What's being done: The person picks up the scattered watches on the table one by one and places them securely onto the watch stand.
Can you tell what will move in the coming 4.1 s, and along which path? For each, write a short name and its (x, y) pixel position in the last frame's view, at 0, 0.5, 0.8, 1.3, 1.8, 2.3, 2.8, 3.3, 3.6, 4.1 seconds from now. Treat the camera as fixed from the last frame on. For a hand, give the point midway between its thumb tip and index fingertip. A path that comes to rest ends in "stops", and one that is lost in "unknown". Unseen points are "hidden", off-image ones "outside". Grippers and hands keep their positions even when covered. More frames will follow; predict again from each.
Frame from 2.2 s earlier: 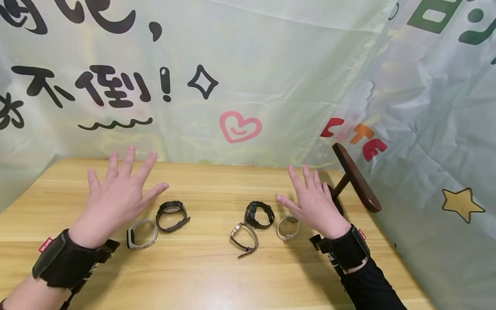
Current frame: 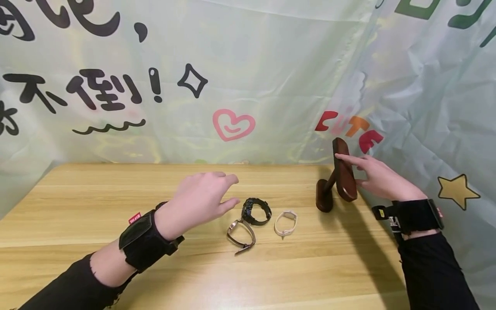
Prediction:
dark wooden T-shaped watch stand: (343, 171) (334, 171) (323, 172) (305, 169) (274, 167) (264, 166) (251, 165) (232, 165) (224, 166) (214, 168)
left hand: (239, 196) (262, 192) (268, 189) (274, 179) (257, 172) (238, 168) (219, 165) (198, 162) (189, 161) (177, 163)
right hand: (353, 168) (341, 168) (335, 168) (316, 167) (285, 165) (283, 160) (298, 159) (281, 163) (274, 166) (264, 168)

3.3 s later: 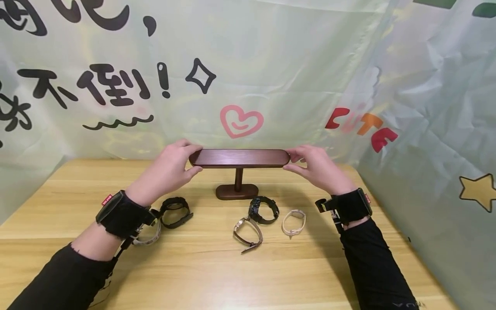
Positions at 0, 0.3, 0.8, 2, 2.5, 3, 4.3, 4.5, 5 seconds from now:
dark wooden T-shaped watch stand: (239, 162) (232, 163) (221, 164) stops
chunky black sports watch: (263, 210) (263, 210) (263, 210) (263, 210) (263, 210) (262, 209) (254, 201) (251, 198) (241, 196)
left hand: (205, 159) (196, 158) (184, 159) (183, 156) (190, 161) (199, 171) (217, 187) (220, 188) (228, 194)
right hand: (290, 161) (282, 164) (272, 165) (274, 188) (270, 200) (269, 204) (259, 189) (257, 186) (250, 183)

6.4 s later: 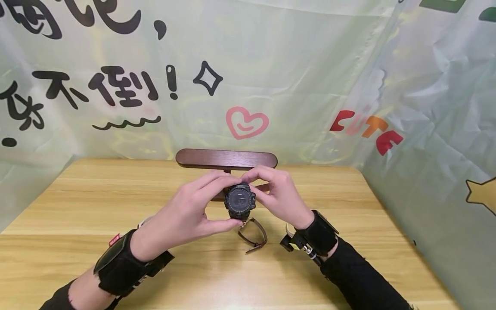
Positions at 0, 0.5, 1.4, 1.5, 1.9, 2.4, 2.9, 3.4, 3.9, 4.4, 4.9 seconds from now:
chunky black sports watch: (240, 201) (217, 182) (167, 152) (162, 151) (158, 151) (165, 153) (178, 155) (187, 156) (198, 157) (206, 157) (214, 157)
left hand: (246, 205) (222, 185) (171, 154) (167, 153) (162, 154) (170, 156) (182, 159) (191, 161) (202, 161) (210, 161) (217, 163)
right hand: (247, 185) (255, 177) (274, 165) stops

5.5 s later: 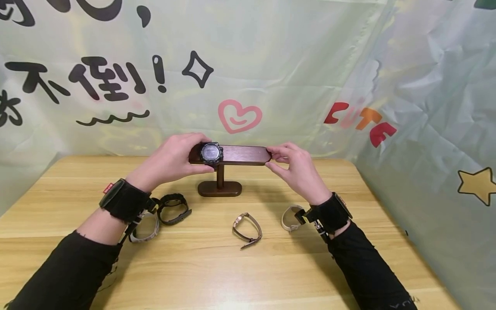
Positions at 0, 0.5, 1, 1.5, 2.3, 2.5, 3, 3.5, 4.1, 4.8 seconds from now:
white-faced watch with brown strap: (247, 229) (247, 229) (247, 229) (247, 229) (247, 229) (247, 229) (247, 229) (247, 229) (247, 229) (239, 214)
left hand: (215, 159) (216, 159) (216, 157) (215, 156) (215, 171) (224, 186) (239, 216) (241, 227) (244, 226) (244, 210)
right hand: (271, 158) (271, 158) (271, 159) (274, 164) (263, 193) (261, 201) (257, 212) (254, 221) (253, 224) (246, 205)

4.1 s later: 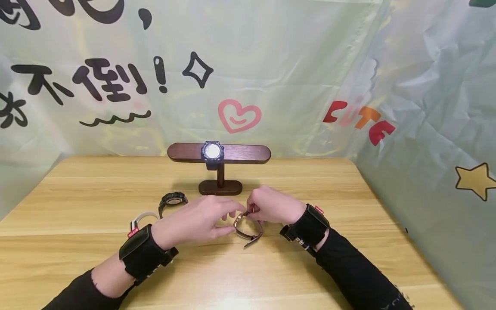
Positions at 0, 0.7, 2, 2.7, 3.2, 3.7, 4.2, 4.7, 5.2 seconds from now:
white-faced watch with brown strap: (247, 226) (239, 212) (235, 192) (228, 185) (228, 185) (229, 186) (238, 178) (254, 167) (274, 154)
left hand: (244, 224) (244, 207) (237, 195) (229, 189) (230, 190) (231, 189) (215, 171) (187, 153) (181, 156)
right hand: (253, 221) (246, 203) (245, 184) (238, 188) (237, 190) (238, 189) (246, 181) (261, 171) (280, 158)

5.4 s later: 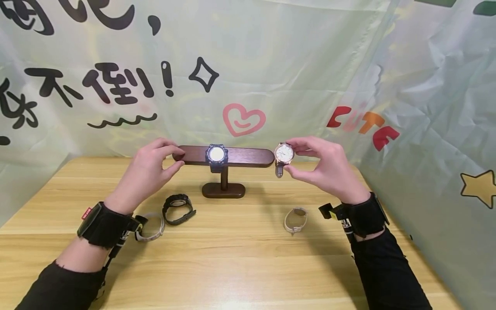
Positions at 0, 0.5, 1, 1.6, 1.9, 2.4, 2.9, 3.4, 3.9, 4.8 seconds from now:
white-faced watch with brown strap: (284, 155) (284, 155) (276, 157) (269, 158) (265, 158) (256, 157) (245, 157) (238, 156) stops
right hand: (290, 158) (291, 158) (282, 159) (275, 159) (271, 159) (262, 159) (251, 158) (244, 158) (241, 158) (269, 157)

